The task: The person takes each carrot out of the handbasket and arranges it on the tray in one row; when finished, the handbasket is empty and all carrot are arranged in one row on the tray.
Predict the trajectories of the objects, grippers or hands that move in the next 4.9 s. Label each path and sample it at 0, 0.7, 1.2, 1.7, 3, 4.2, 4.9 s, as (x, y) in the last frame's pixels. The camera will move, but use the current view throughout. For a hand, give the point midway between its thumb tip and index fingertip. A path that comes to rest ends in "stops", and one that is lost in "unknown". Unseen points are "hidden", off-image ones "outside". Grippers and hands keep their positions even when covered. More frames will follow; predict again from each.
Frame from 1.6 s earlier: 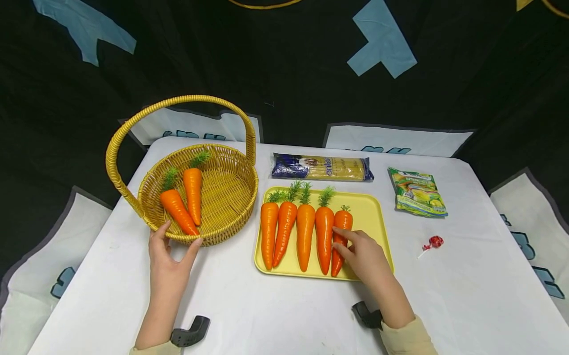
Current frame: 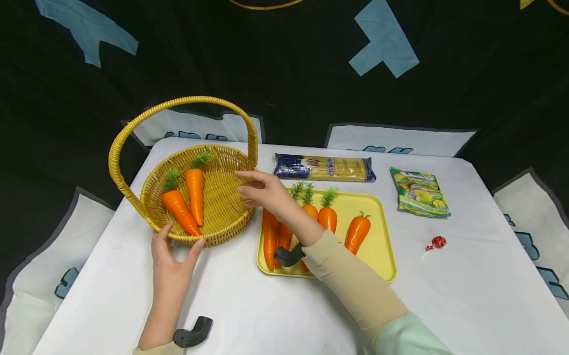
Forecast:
orange carrot with green leaves: (195, 193) (195, 193) (191, 194) (187, 196) (223, 182) (360, 235) (370, 240)
right hand: (230, 181) (191, 190) (178, 197) (173, 204) (212, 191) (346, 242) (355, 243)

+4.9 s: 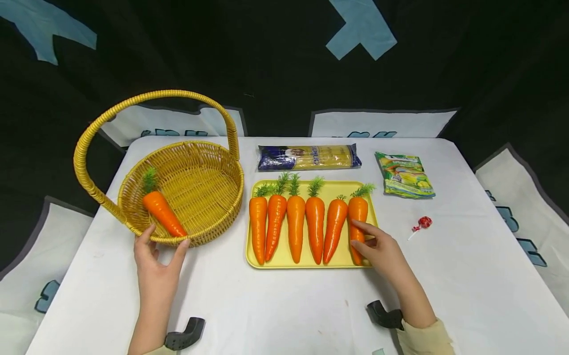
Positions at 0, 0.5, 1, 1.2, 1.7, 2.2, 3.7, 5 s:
right hand: (344, 231) (337, 231) (336, 234) (336, 235) (336, 235) (340, 229) (191, 195) (148, 228)

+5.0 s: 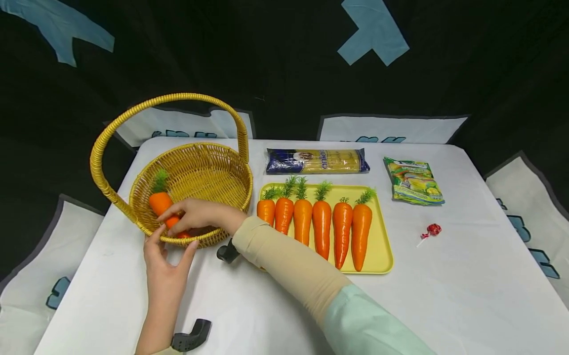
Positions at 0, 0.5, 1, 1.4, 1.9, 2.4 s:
deep orange carrot with green leaves: (168, 214) (170, 205) (225, 191) (281, 198) (346, 207) (388, 230)
right hand: (157, 228) (163, 219) (220, 209) (274, 218) (336, 223) (373, 235)

